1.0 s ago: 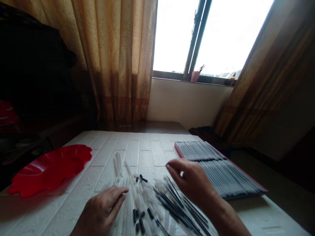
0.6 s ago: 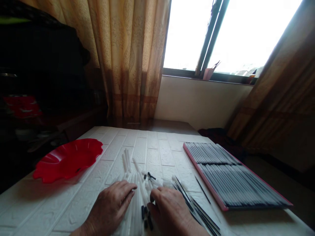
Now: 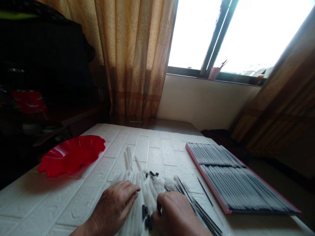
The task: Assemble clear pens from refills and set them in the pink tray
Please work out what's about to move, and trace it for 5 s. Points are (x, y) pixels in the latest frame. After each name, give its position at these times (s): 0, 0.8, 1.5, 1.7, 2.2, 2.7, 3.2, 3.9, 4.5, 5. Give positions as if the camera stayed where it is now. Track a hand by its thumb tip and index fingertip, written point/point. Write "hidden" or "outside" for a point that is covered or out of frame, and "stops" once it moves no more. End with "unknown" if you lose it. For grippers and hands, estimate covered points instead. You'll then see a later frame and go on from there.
clear pen barrel: hidden (147, 207) (145, 198) (146, 200) (147, 202) (148, 205) (148, 203) stops
black ink refill: hidden hidden hidden hidden hidden hidden hidden hidden (186, 187) (179, 210)
left hand: (134, 192)/(141, 191) (145, 207)/(145, 205) (141, 199)/(147, 197) (142, 203)/(147, 199) (142, 204)/(148, 202) (146, 207)/(150, 203) (145, 207)/(149, 202) (144, 206)/(148, 202) (146, 207)/(149, 201) (145, 206)/(147, 199)
right hand: (158, 213)/(159, 212) (157, 211)/(154, 209) (173, 234)/(167, 231) (180, 235)/(168, 227) outside/(164, 235) (172, 205)/(163, 201) (183, 192)/(179, 198) (193, 194)/(190, 195) (190, 191)/(179, 184) (181, 197)/(176, 201)

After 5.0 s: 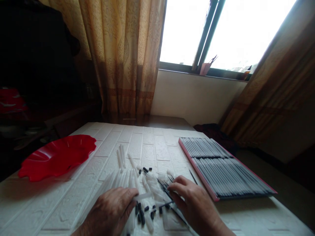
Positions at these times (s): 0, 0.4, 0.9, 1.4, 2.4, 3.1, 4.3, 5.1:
clear pen barrel: (138, 198) (138, 198) (139, 201) (139, 203) (139, 200) (139, 200) (143, 204) (144, 205)
black ink refill: (171, 203) (172, 203) (180, 183) (162, 197) hidden hidden hidden hidden
small black end plug: hidden hidden hidden hidden hidden (152, 216) (158, 202) (157, 200)
left hand: (136, 203)/(139, 195) (134, 200)/(139, 196) (137, 205)/(140, 201) (137, 207)/(142, 204) (137, 204)/(141, 203) (136, 202)/(140, 204) (137, 206)/(142, 207) (138, 211)/(145, 204)
right hand: (172, 190)/(168, 195) (174, 203)/(170, 209) (178, 185)/(176, 181) (158, 200)/(155, 196) (162, 207)/(160, 210) (161, 221)/(157, 220) (159, 206)/(161, 210) (158, 197)/(163, 216)

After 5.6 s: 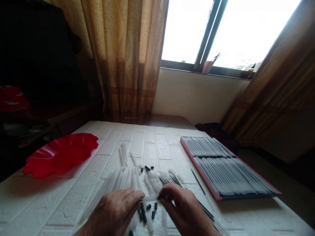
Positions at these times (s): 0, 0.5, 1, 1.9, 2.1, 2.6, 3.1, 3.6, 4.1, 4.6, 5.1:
clear pen barrel: (145, 199) (146, 202) (145, 200) (145, 201) (144, 199) (145, 201) (144, 199) (142, 186) (124, 186) (133, 206) (135, 207)
small black end plug: (159, 197) hidden hidden hidden (159, 196) (159, 197) (158, 198) (166, 191) hidden hidden hidden
left hand: (140, 205)/(146, 200) (142, 206)/(148, 203) (141, 205)/(146, 202) (141, 204)/(146, 202) (140, 204)/(146, 200) (140, 205)/(146, 202) (141, 205)/(146, 199) (131, 184)/(131, 180) (128, 182)/(131, 193) (142, 206)/(143, 214) (143, 209)/(145, 214)
right hand: (162, 198)/(161, 202) (161, 193)/(165, 212) (160, 196)/(160, 203) (159, 195)/(162, 212) (159, 198)/(157, 199) (160, 196)/(161, 207) (161, 199)/(162, 208) (167, 193)/(166, 200) (176, 179)/(174, 187) (183, 201)/(178, 202) (180, 199)/(179, 202)

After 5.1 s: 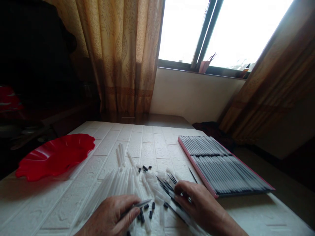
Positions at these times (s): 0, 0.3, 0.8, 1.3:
clear pen barrel: (132, 208) (134, 210) (140, 213) (139, 208)
clear pen cap: (177, 199) (165, 204) (155, 210) (151, 206)
left hand: (140, 209)/(142, 214) (141, 214)/(143, 220) (142, 218)/(142, 224) (140, 212)/(142, 217)
right hand: (177, 198)/(176, 201) (168, 205)/(167, 207) (161, 212)/(159, 215) (153, 204)/(154, 221)

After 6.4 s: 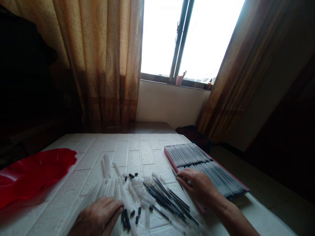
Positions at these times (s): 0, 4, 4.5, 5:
right hand: (177, 177)/(177, 181) (149, 179)/(146, 185) (154, 168)/(147, 174) (151, 171)/(145, 177)

